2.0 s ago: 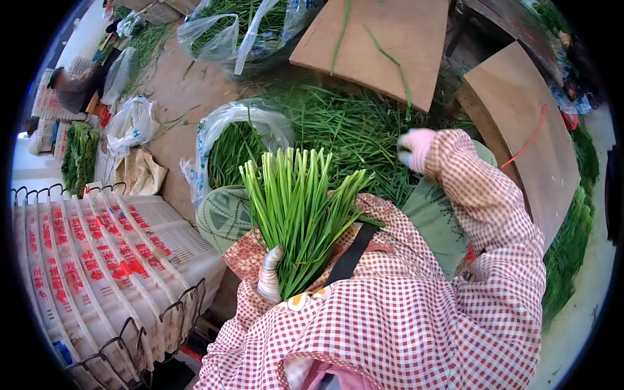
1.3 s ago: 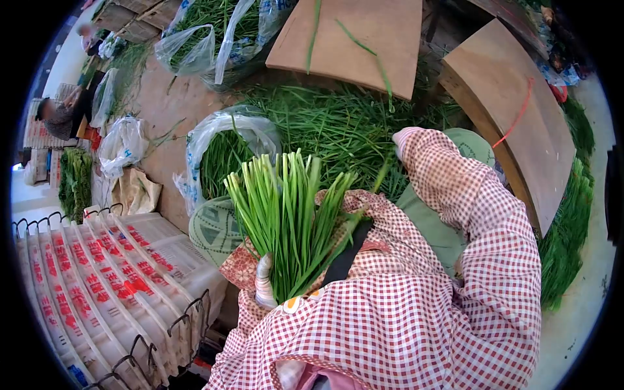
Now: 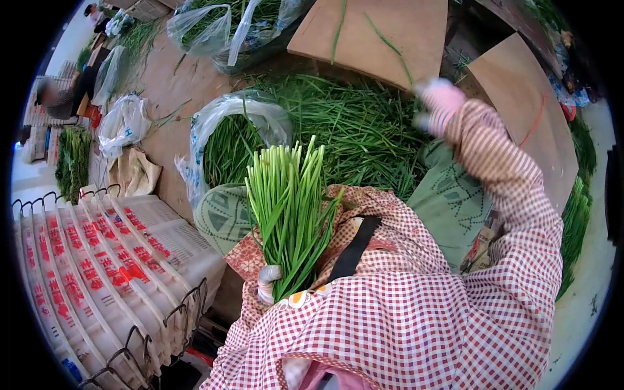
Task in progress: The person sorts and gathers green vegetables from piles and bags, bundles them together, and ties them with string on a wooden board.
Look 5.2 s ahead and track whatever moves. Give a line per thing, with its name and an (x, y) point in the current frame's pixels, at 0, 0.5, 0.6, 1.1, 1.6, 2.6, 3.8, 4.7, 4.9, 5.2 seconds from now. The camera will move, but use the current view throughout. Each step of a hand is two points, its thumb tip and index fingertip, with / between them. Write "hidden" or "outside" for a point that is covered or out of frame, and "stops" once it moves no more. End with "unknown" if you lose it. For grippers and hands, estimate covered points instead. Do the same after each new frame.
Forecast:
bunch of green garlic chives: (290, 216) (297, 214) (293, 213) (299, 205) (296, 204) (342, 233) (370, 236) (357, 226) (357, 224) (374, 222)
left hand: (279, 271)/(297, 237) (282, 269)/(299, 235) (284, 268)/(299, 233) (290, 258)/(305, 225) (290, 260)/(303, 225) (335, 306)/(347, 232) (383, 169)/(374, 156) (374, 156)/(371, 149) (371, 150)/(368, 146) (366, 150)/(363, 149)
right hand: (415, 122)/(411, 94) (351, 138)/(350, 140) (377, 107)/(380, 110) (323, 178)/(313, 167) (395, 126)/(397, 118) (370, 180)/(357, 103) (397, 151)/(382, 126) (384, 148)/(380, 111) (384, 146)/(377, 120) (382, 157)/(381, 134)

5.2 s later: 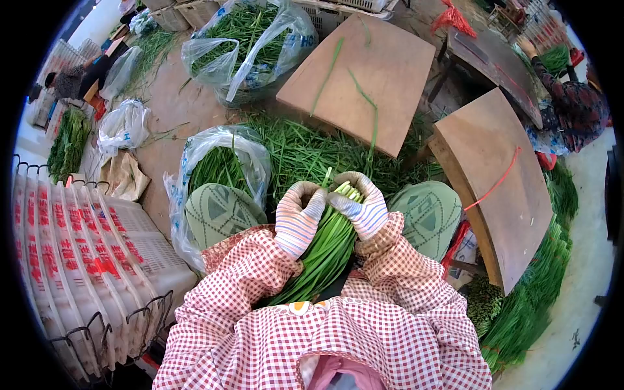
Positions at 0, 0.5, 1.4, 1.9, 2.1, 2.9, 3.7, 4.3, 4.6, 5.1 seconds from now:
bunch of green garlic chives: (322, 252) (316, 257) (408, 163) (456, 18) (370, 73) (351, 98) (333, 116) (377, 66) (418, 22) (368, 87)
left hand: (321, 192)/(320, 190) (345, 175)/(351, 183) (221, 166)/(214, 147) (381, 301)/(395, 271) (377, 278)/(391, 248) (353, 136)/(360, 142) (345, 158)/(360, 156) (373, 170)/(376, 131) (395, 119)/(401, 92) (368, 98)/(382, 99)
right hand: (331, 198)/(336, 179) (344, 206)/(349, 190) (445, 106)/(452, 101) outside (375, 39)/(382, 32) (351, 177)/(358, 170) (357, 268)/(358, 251) (375, 124)/(365, 95) (389, 82)/(394, 52) (373, 73)/(367, 83)

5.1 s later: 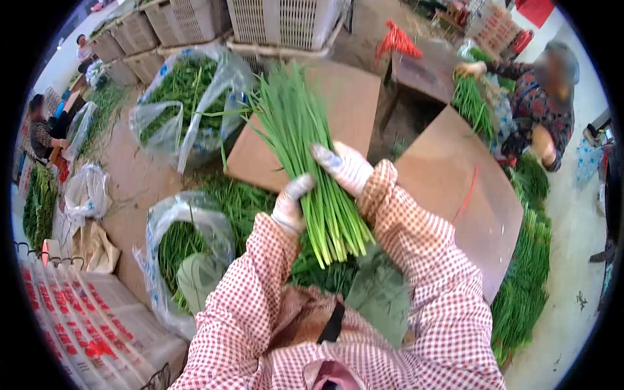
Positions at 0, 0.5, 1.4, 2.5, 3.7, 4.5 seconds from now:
bunch of green garlic chives: (310, 161) (267, 226) (213, 262) (243, 263) (233, 261) (258, 242)
left hand: (311, 179)/(327, 169) (278, 234)/(290, 211) (230, 274)/(236, 241) (240, 263)/(255, 242) (227, 255)/(236, 237) (285, 257)/(288, 240)
right hand: (312, 150)/(309, 151) (299, 222)/(299, 201) (354, 317)/(361, 249) (337, 327)/(320, 283) (359, 338)/(356, 302) (310, 327)/(300, 274)

